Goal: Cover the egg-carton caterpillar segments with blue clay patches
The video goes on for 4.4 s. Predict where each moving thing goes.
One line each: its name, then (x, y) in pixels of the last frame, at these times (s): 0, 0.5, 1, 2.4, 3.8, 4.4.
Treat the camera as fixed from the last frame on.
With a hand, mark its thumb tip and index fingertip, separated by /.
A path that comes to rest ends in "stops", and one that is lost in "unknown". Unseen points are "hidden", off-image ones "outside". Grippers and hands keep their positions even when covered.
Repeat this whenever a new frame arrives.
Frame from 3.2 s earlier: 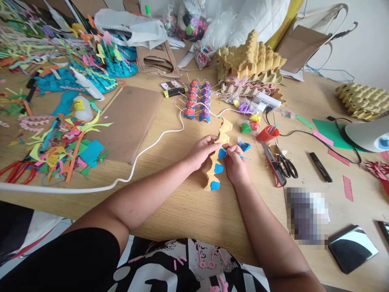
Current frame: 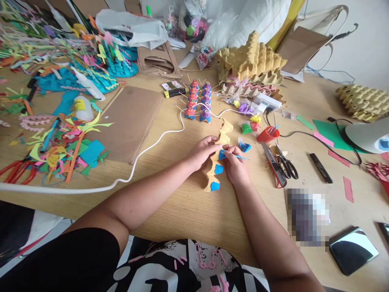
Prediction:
right hand: (223, 151)/(228, 156) (223, 151)/(228, 156) (222, 150)/(228, 156) (226, 147)/(229, 152) stops

